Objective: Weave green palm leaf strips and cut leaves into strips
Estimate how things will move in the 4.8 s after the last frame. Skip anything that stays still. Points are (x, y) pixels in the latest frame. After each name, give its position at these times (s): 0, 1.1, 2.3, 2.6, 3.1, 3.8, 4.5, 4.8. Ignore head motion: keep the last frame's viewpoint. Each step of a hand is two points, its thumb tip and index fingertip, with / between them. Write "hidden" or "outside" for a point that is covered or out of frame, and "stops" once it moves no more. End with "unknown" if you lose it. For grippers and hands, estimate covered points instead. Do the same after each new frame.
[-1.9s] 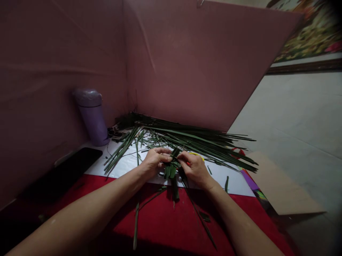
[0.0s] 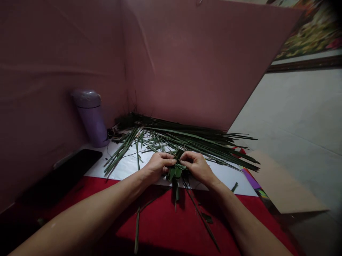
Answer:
right hand: (181, 161)/(181, 164) (187, 161)/(181, 163) (181, 160)/(181, 163) (185, 159)/(182, 161) (182, 161)/(180, 164) (187, 163)/(181, 164) stops

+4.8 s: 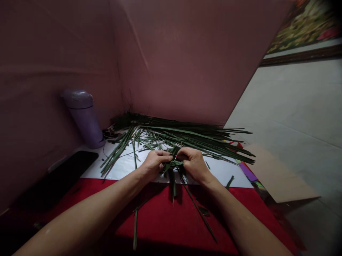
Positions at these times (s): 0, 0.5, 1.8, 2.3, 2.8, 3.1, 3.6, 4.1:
woven green palm leaf piece: (174, 161) (170, 156) (175, 155) (174, 154) (176, 154) (178, 159) (178, 158) (175, 152)
left hand: (175, 159)/(173, 157) (170, 153)/(168, 151) (175, 158)/(173, 157) (171, 152)/(170, 151) (173, 155)/(173, 151) (173, 161)/(176, 158) (176, 160)/(176, 158) (170, 147)/(169, 148)
right hand: (185, 160)/(178, 161) (191, 155)/(186, 156) (183, 147)/(186, 149) (180, 150)/(182, 149) unknown

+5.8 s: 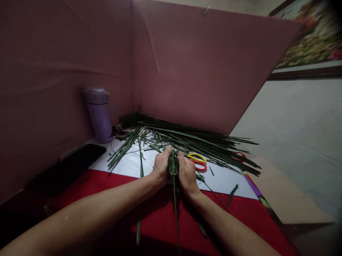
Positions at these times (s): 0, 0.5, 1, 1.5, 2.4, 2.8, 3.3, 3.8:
woven green palm leaf piece: (173, 163) (173, 164) (174, 164) (174, 163) (181, 152) (182, 152) (187, 148) (177, 145)
right hand: (180, 152)/(178, 165) (178, 153)/(177, 167) (179, 153)/(177, 167) (183, 151)/(183, 166) (189, 147)/(190, 153) (188, 149)/(188, 154) (192, 147)/(192, 149) (182, 153)/(184, 150)

